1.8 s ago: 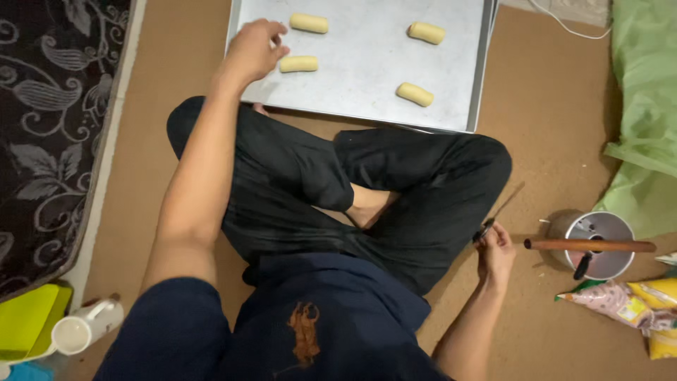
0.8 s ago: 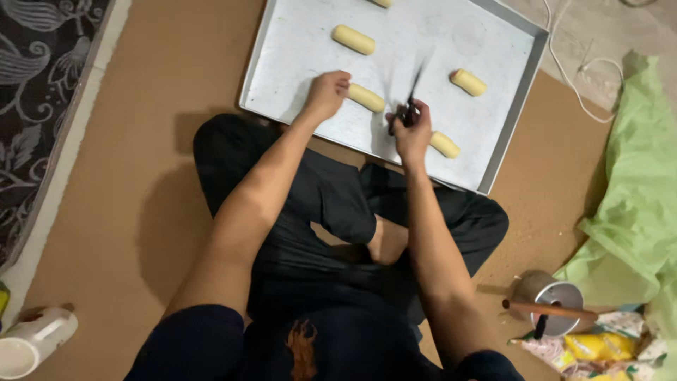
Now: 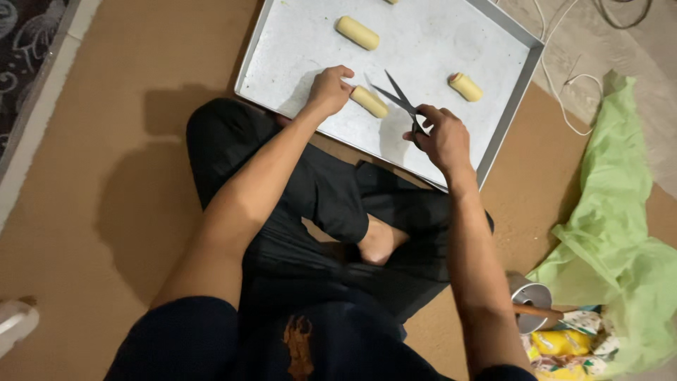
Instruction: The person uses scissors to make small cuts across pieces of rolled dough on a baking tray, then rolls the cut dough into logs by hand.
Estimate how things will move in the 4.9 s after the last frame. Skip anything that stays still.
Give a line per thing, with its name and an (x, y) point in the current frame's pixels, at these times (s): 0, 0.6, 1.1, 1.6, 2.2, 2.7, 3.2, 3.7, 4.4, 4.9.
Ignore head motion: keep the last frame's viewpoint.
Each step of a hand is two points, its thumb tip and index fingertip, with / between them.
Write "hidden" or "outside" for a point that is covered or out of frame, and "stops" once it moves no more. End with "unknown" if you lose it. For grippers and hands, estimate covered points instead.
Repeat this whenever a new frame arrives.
black scissors: (409, 109) (391, 103) (388, 103) (400, 99) (373, 85) (333, 79) (366, 94) (347, 87) (346, 85) (363, 89)
sausage-filled dough roll: (369, 102) (373, 104) (376, 104) (377, 106) (369, 101) (333, 92) (335, 97) (338, 96) (346, 93) (351, 97)
left hand: (346, 87)/(353, 76) (354, 91)/(360, 89) (359, 93)/(362, 85) (345, 85)/(352, 90) (352, 93)/(353, 85) (298, 75)/(300, 62) (307, 76)/(314, 78) (321, 81)/(317, 89) (319, 80)/(328, 80) (328, 88)/(331, 78)
right hand: (405, 136)/(416, 113) (398, 128)/(410, 111) (413, 104)/(410, 109) (400, 134)/(416, 105) (372, 108)/(378, 88) (342, 100)/(339, 75) (377, 118)/(380, 93) (376, 89)/(367, 98) (369, 83)/(366, 93) (380, 105)/(380, 95)

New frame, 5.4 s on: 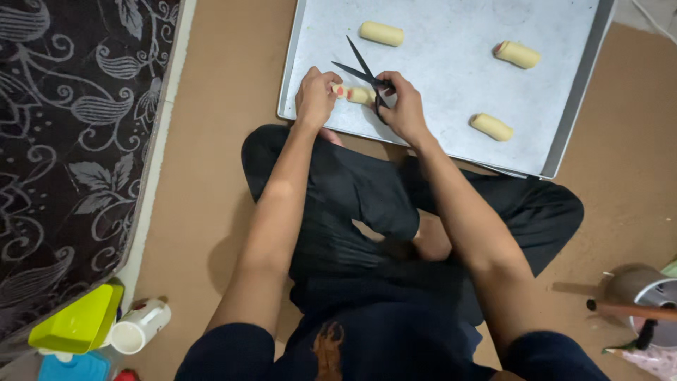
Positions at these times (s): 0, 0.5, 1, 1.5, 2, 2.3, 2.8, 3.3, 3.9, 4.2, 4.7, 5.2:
black scissors: (373, 81) (363, 85) (372, 83) (372, 80) (401, 90) (386, 89) (379, 91) (378, 93) (368, 85) (371, 92) (408, 93) (391, 95)
sausage-filled dough roll: (359, 95) (356, 96) (359, 97) (361, 96) (365, 98) (368, 97) (370, 97) (371, 102) (364, 96) (367, 101) (372, 102) (375, 102)
left hand: (331, 92)/(339, 84) (342, 96)/(342, 88) (336, 93)/(345, 86) (339, 90)/(340, 88) (347, 94)/(354, 97) (351, 93)/(354, 97) (350, 94)/(361, 92) (364, 102)/(368, 92) (342, 93)/(349, 85) (348, 92)/(351, 85) (356, 96)/(362, 102) (356, 99)/(365, 99)
right hand: (375, 105)/(377, 79) (374, 108)/(368, 83) (379, 105)/(375, 82) (381, 103)/(377, 81) (418, 105)/(409, 84) (411, 84)/(409, 91) (402, 85)/(399, 92) (402, 88)/(401, 95) (379, 109)/(373, 85) (386, 115)/(376, 90) (419, 115)/(422, 89) (414, 92)/(411, 96)

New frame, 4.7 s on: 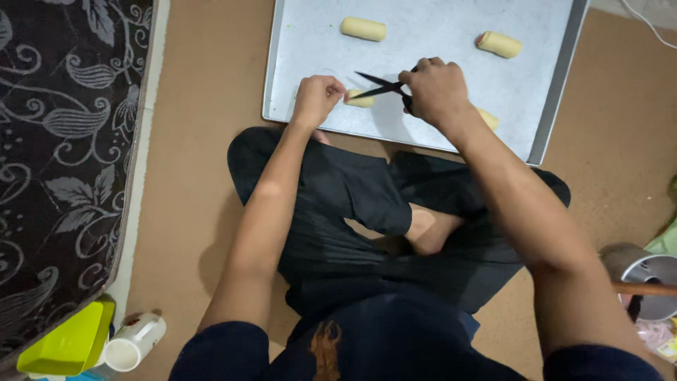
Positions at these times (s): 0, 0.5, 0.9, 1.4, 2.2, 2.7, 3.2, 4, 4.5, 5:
black scissors: (392, 87) (375, 89) (369, 92) (376, 96) (360, 89) (363, 85) (367, 86) (386, 91) (377, 93) (386, 95)
left hand: (340, 92)/(346, 98) (340, 95)/(350, 95) (348, 96)/(354, 95) (351, 105)/(357, 95) (343, 98)/(340, 87) (345, 107)/(344, 85) (341, 97)/(336, 95) (347, 98)/(353, 105) (350, 98)/(360, 96) (357, 105)/(361, 94)
right hand: (405, 108)/(406, 82) (398, 86)/(396, 90) (390, 87)/(385, 95) (395, 93)/(391, 99) (369, 111)/(363, 87) (367, 104)/(368, 83) (367, 109)/(371, 85) (402, 86)/(401, 90) (403, 86)/(400, 96) (399, 123)/(403, 100)

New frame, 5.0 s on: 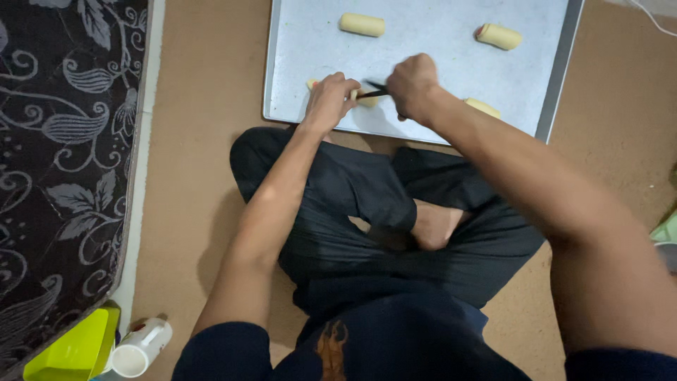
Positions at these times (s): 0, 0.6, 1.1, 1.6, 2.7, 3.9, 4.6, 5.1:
black scissors: (385, 91) (365, 88) (375, 85) (401, 88) (417, 83) (413, 72) (398, 89) (395, 93)
left hand: (356, 102)/(359, 91) (346, 92)/(347, 86) (348, 106)/(347, 74) (362, 97)/(364, 99) (358, 100)/(365, 92) (358, 89)/(359, 89) (366, 97)/(370, 103) (367, 95)/(375, 99)
right hand: (399, 119)/(402, 95) (376, 112)/(368, 85) (371, 112)/(377, 79) (421, 86)/(418, 82) (420, 113)/(440, 86) (410, 99)/(419, 69) (423, 85)/(421, 90) (422, 87)/(419, 99)

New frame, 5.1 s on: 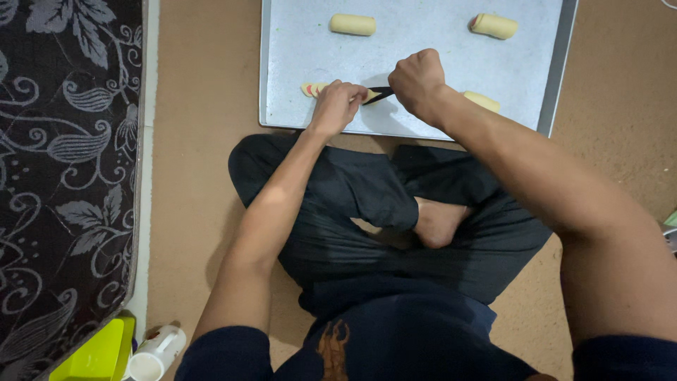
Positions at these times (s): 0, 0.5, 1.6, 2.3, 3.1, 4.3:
black scissors: (386, 91) (410, 82) (372, 86) (398, 94) (417, 91) (413, 77)
left hand: (358, 95)/(367, 98) (360, 99)/(364, 98) (352, 97)/(343, 102) (366, 101)/(369, 102) (361, 105)/(374, 99) (363, 100)/(364, 88)
right hand: (413, 82)/(411, 95) (418, 111)/(432, 83) (372, 109)/(374, 79) (421, 88)/(419, 93) (429, 115)/(434, 88) (414, 105)/(420, 76)

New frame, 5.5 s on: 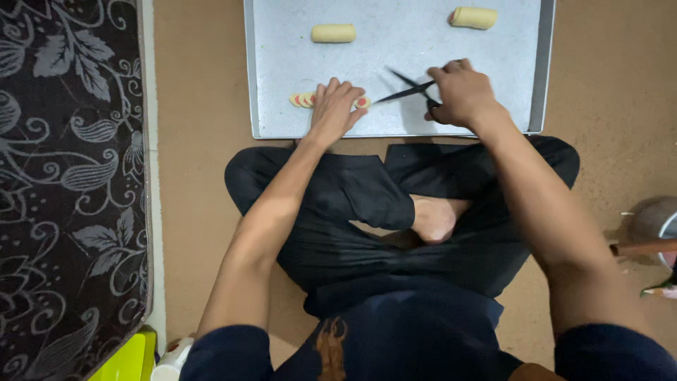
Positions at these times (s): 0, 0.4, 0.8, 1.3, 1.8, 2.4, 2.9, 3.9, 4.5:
black scissors: (420, 88) (481, 103) (599, 107) (570, 93) (542, 79) (516, 99) (461, 180) (459, 76) (455, 80)
sausage-filled dough roll: (331, 101) (335, 99) (349, 105) (322, 119) (322, 119) (322, 119) (322, 119) (322, 119) (282, 26)
metal baking tray: (396, 44) (396, 44) (396, 44) (396, 44) (383, 37) (380, 40) (390, 50) (385, 78) (385, 78)
left hand: (365, 112)/(364, 95) (355, 100)/(363, 95) (335, 95)/(331, 76) (372, 146)/(370, 136) (367, 127)/(364, 134) (360, 110)/(353, 114) (309, 99)/(297, 85) (313, 69)/(307, 63) (312, 59)/(307, 59)
right hand: (427, 114)/(430, 74) (463, 132)/(485, 96) (579, 118)/(601, 96) (570, 110)/(575, 92) (531, 90)/(544, 82) (511, 110)/(523, 100) (446, 195)/(464, 190) (468, 92)/(472, 83) (313, 60)/(311, 53)

